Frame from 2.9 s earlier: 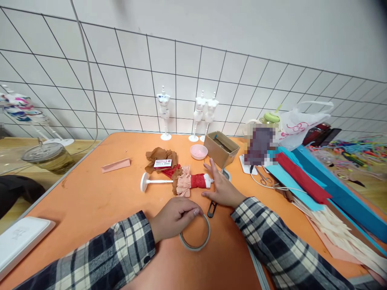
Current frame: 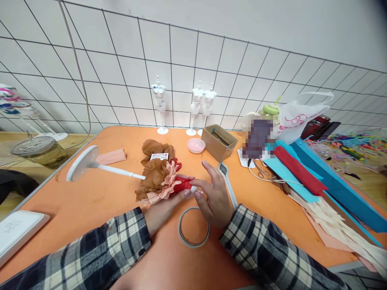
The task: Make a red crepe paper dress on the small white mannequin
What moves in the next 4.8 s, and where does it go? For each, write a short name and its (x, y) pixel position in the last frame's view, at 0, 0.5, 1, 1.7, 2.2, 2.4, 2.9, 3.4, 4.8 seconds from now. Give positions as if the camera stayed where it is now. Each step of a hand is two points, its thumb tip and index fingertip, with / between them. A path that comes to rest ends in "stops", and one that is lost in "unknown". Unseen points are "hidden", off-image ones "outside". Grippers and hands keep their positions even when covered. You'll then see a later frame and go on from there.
small white mannequin in crepe paper dress: hidden (165, 180) (169, 177) (172, 179) (167, 178) (167, 178) (168, 178) (169, 177) (175, 179)
right hand: (197, 193)/(191, 184) (196, 190)/(184, 187) (202, 181)/(187, 190) (200, 187)/(195, 187) (193, 190)/(193, 188) (196, 188)/(194, 188) (195, 191)/(194, 182) (196, 186)/(193, 187) (199, 194)/(191, 192)

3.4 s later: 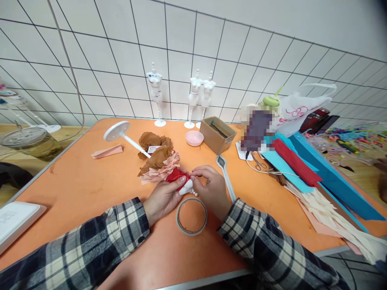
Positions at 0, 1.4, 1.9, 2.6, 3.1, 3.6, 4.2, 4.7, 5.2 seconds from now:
small white mannequin in crepe paper dress: (166, 169) (173, 171) (175, 173) (180, 176) (168, 166) (170, 166) (188, 140) (189, 152) (191, 155)
left hand: (185, 178)/(184, 173) (190, 191)/(191, 180) (191, 192)/(194, 185) (185, 199)/(195, 191) (174, 168)/(182, 170) (172, 163)/(185, 169) (186, 166)/(181, 114) (192, 136)/(188, 121) (191, 137)/(186, 129)
right hand: (193, 177)/(190, 178) (196, 184)/(188, 183) (191, 189)/(185, 189) (202, 183)/(189, 185) (207, 188)/(192, 173) (191, 188)/(178, 189) (217, 131)/(210, 122) (194, 130)/(193, 115) (194, 132)/(193, 125)

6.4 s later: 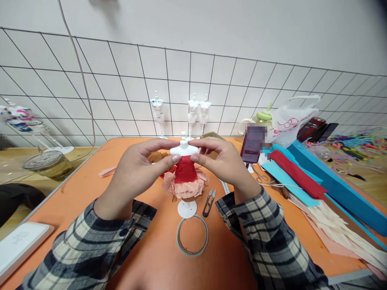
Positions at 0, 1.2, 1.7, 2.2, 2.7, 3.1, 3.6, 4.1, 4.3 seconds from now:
small white mannequin in crepe paper dress: (186, 174) (170, 165) (170, 165) (170, 164) (176, 160) (192, 152) (197, 150) (203, 150) (201, 151)
left hand: (180, 155)/(178, 145) (177, 152)/(164, 136) (180, 152)/(162, 136) (177, 152)/(162, 136) (173, 146)/(165, 131) (182, 153)/(167, 136) (188, 160)/(182, 165) (187, 160)/(187, 161) (186, 154)/(187, 162)
right hand: (189, 155)/(187, 143) (181, 166)/(182, 166) (174, 171)/(178, 164) (166, 179)/(176, 162) (188, 183)/(189, 176) (189, 182)/(185, 182) (192, 178)/(188, 177) stops

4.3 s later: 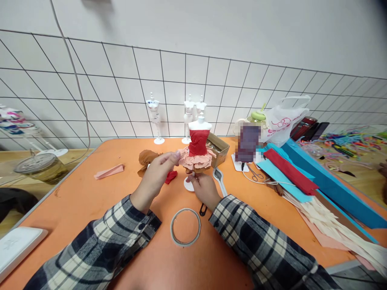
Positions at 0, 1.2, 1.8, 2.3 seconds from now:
small white mannequin in crepe paper dress: (197, 151) (193, 155) (194, 154) (189, 159)
left hand: (181, 154)/(183, 162) (188, 164)/(186, 166) (191, 170)/(182, 158) (193, 173)/(179, 138)

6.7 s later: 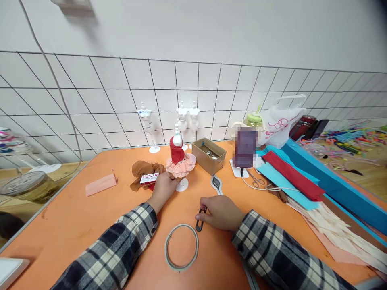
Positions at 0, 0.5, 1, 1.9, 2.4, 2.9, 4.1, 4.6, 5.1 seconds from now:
black thread snips: (201, 220) (196, 194) (195, 194) (197, 194) (197, 194) (200, 192) (199, 196) stops
red crepe paper strip: hidden (157, 188) (157, 188) (157, 188) (147, 182) (162, 201) (174, 205) (185, 208) (192, 224)
left hand: (181, 176)/(180, 176) (185, 176)/(183, 175) (186, 182)/(184, 181) (153, 193)/(155, 189) (130, 178)/(136, 176) (175, 222)/(175, 219) (156, 189)/(160, 182) (153, 190)/(156, 179) (170, 261)/(175, 234)
right hand: (197, 216)/(203, 210) (204, 195)/(200, 196) (203, 196)/(200, 195) (206, 199)/(200, 194) (206, 198)/(200, 193) (205, 200)/(202, 187) (189, 224)/(184, 229) (210, 192)/(207, 191) (215, 188)/(214, 188)

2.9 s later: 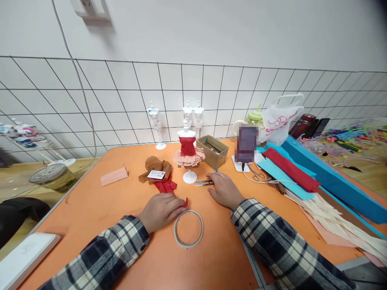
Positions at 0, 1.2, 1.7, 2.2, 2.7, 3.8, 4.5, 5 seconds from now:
red crepe paper strip: (169, 191) (180, 196) (190, 197) (197, 211) (186, 192) (167, 213) (167, 213) (183, 199)
left hand: (182, 207)/(182, 206) (164, 181)/(167, 175) (161, 182)/(163, 173) (180, 236)/(182, 217) (158, 199)/(153, 205) (156, 179)/(155, 172) (150, 177)/(153, 166) (165, 211)/(172, 201)
right hand: (208, 190)/(205, 180) (195, 208)/(191, 212) (214, 182)/(210, 181) (218, 180)/(216, 181) (220, 180)/(220, 180) (165, 181)/(162, 176) (182, 195)/(180, 198) (202, 207)/(196, 202)

